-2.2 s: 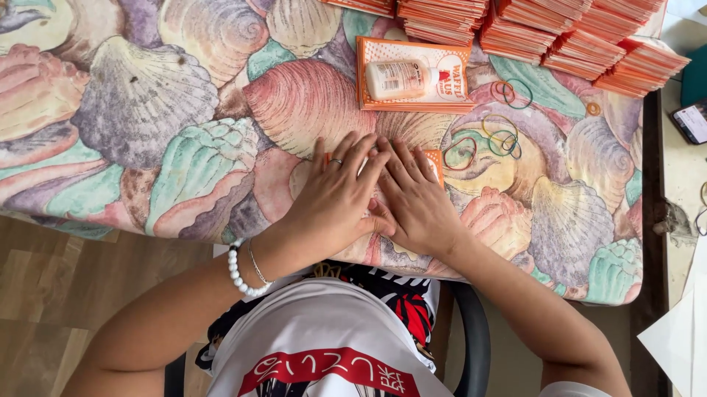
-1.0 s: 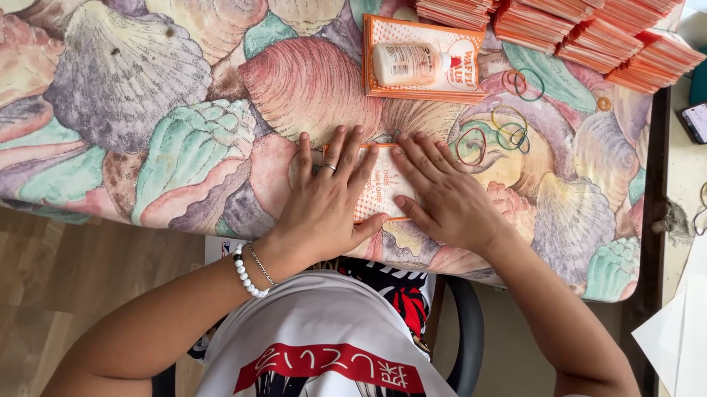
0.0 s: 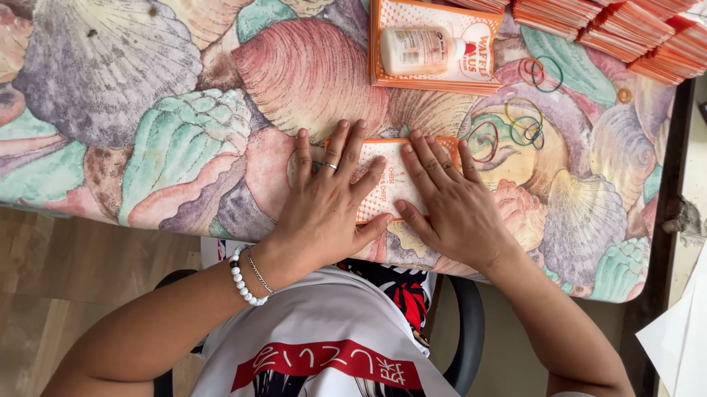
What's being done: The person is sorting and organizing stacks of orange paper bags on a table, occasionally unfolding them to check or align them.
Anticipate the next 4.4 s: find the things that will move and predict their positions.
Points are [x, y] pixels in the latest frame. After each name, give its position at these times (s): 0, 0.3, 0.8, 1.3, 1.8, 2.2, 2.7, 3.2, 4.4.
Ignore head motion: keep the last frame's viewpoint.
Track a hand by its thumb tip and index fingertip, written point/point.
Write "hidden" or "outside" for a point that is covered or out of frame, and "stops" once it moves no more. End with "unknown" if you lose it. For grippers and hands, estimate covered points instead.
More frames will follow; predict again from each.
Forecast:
white glue bottle with red tip: [421, 51] [421, 51] [421, 51] [417, 51] [489, 29] [570, 98] [637, 139] stops
stack of orange and white paper bags: [392, 179] [394, 181] [400, 182] [393, 182] [396, 180] [399, 179] [401, 179] [398, 180] [441, 213]
left hand: [391, 218]/[385, 158] [392, 220]/[384, 155] [391, 222]/[379, 149] [391, 225]/[375, 151] [386, 222]/[376, 167] [381, 222]/[375, 169] [384, 226]/[375, 171] [385, 228]/[376, 167] [375, 252]/[397, 234]
right hand: [397, 205]/[405, 145] [407, 192]/[413, 135] [398, 157]/[403, 136] [421, 79]/[399, 1] [479, 69]/outside [535, 121]/[570, 86] [429, 154]/[431, 132] [427, 160]/[427, 140] [479, 210]/[535, 180]

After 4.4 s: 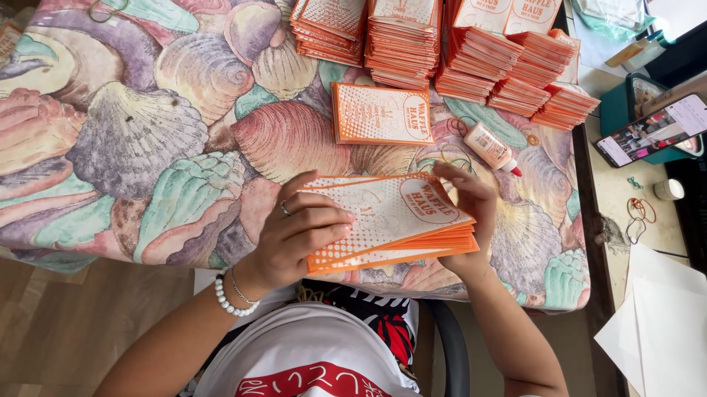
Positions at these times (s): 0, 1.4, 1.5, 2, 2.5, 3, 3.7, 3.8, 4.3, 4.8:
stack of orange and white paper bags: [387, 218] [373, 201] [365, 192] [376, 172] [445, 117] [397, 102] [388, 121] stops
stack of orange and white paper bags: [382, 115] [382, 115] [382, 115] [382, 115] [382, 115] [382, 115] [385, 144] stops
left hand: [338, 244]/[355, 234] [334, 221]/[358, 219] [328, 208]/[359, 214] [341, 211]/[358, 210] [386, 222]/[387, 186] [357, 162]/[348, 64] [358, 152]/[372, 86] [353, 153]/[373, 85] [339, 151]/[376, 85] [338, 145]/[378, 83]
right hand: [418, 219]/[451, 192] [394, 218]/[379, 201] [413, 198]/[405, 179] [453, 204]/[427, 181] [439, 165]/[443, 147] [406, 122]/[398, 102] [401, 174]/[378, 87] [399, 170]/[372, 83] [398, 160]/[374, 83] [397, 160]/[375, 89]

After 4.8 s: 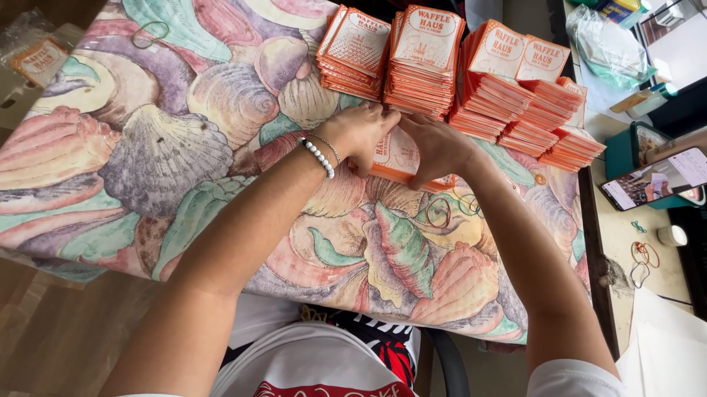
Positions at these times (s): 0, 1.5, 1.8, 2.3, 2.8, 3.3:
stack of orange and white paper bags: [400, 152] [416, 149] [415, 147] [413, 150] [407, 148] [410, 153]
stack of orange and white paper bags: [397, 175] [413, 168] [418, 180] [424, 196] [417, 180] [424, 182]
left hand: [354, 172]/[396, 116] [404, 122]/[366, 117] [412, 122]/[373, 115] [393, 186]/[383, 99] [368, 183]/[391, 113] [363, 177]/[397, 115]
right hand: [410, 191]/[392, 122] [473, 134]/[480, 142] [464, 127]/[480, 141] [425, 212]/[448, 122] [426, 198]/[417, 115] [414, 199]/[402, 113]

